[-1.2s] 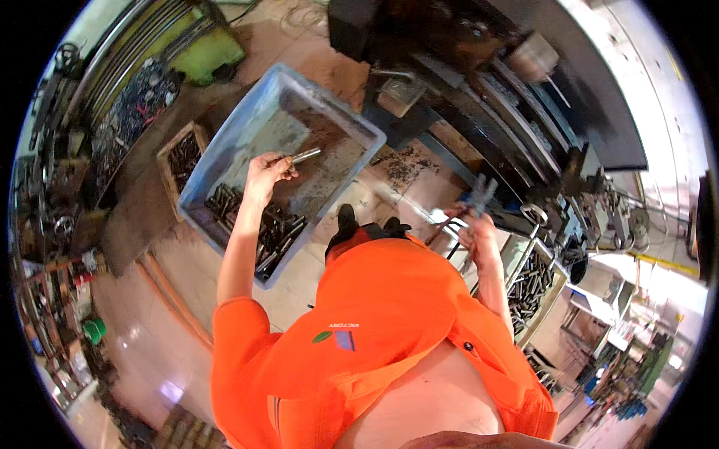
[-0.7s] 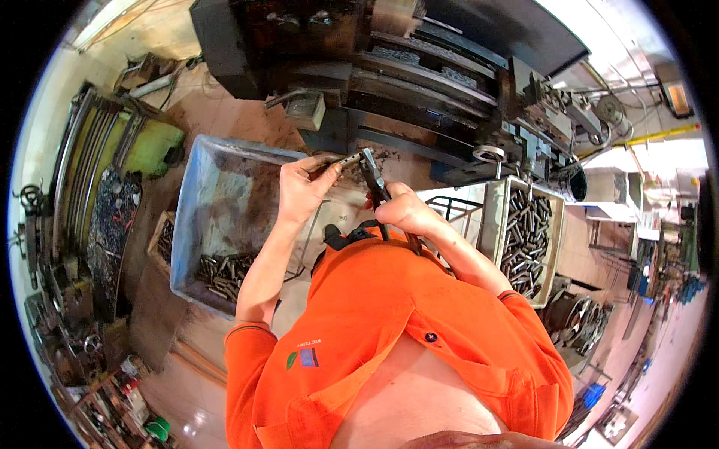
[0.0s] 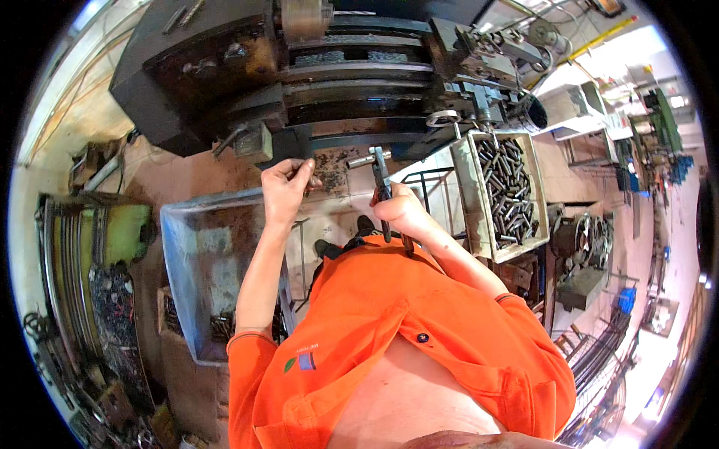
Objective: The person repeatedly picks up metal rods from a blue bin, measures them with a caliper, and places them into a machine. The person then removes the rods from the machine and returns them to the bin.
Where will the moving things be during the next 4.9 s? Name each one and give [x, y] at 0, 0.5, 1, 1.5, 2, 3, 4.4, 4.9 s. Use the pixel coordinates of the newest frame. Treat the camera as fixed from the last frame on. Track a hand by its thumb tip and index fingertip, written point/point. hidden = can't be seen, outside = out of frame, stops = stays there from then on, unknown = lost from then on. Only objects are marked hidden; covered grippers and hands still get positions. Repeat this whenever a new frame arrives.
metal pliers: [382, 185] [407, 119] [403, 49] [389, 41] [380, 42] [362, 42] [361, 38] [375, 43]
short steel tube: [367, 159] [403, 86] [390, 28] [376, 22] [368, 22] [352, 23] [349, 21] [363, 25]
left hand: [318, 165]/[319, 170] [412, 181]/[404, 155] [426, 86]/[416, 85] [413, 79]/[403, 81] [395, 84]/[389, 84] [388, 92]/[379, 88] [388, 78]/[382, 85] [398, 85]/[389, 88]
right hand: [379, 207]/[382, 204] [396, 123]/[396, 120] [395, 58]/[391, 55] [383, 51]/[382, 51] [369, 52]/[371, 51] [359, 54]/[362, 54] [354, 49]/[356, 55] [366, 55]/[366, 59]

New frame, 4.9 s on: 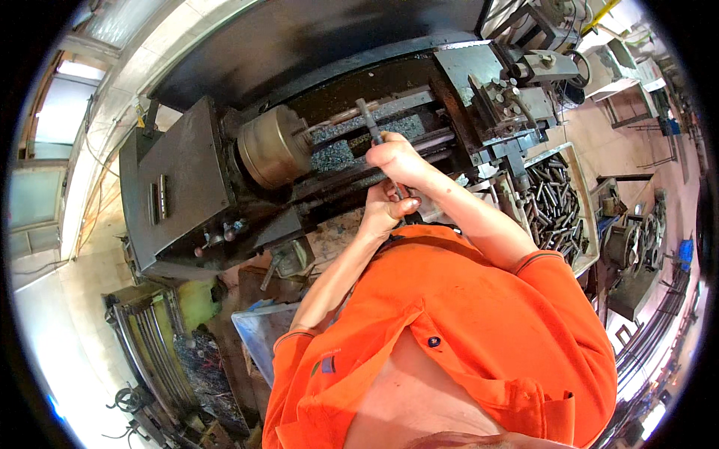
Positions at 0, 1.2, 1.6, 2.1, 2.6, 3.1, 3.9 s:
metal pliers: [375, 136] [437, 144] [508, 206] [530, 252] [527, 253] [448, 265] [420, 288]
short steel tube: [354, 112] [430, 108] [540, 198] hidden hidden hidden hidden
left hand: [415, 199]/[407, 191] [448, 218]/[425, 188] [479, 250]/[471, 198] [511, 276]/[516, 246] [440, 273]/[432, 257] [311, 365]/[303, 361] [298, 369]/[299, 368]
right hand: [370, 157]/[372, 157] [427, 167]/[421, 150] [496, 220]/[499, 196] [531, 251]/[527, 244] [539, 244]/[525, 242] [458, 250]/[444, 259] [426, 278]/[416, 284]

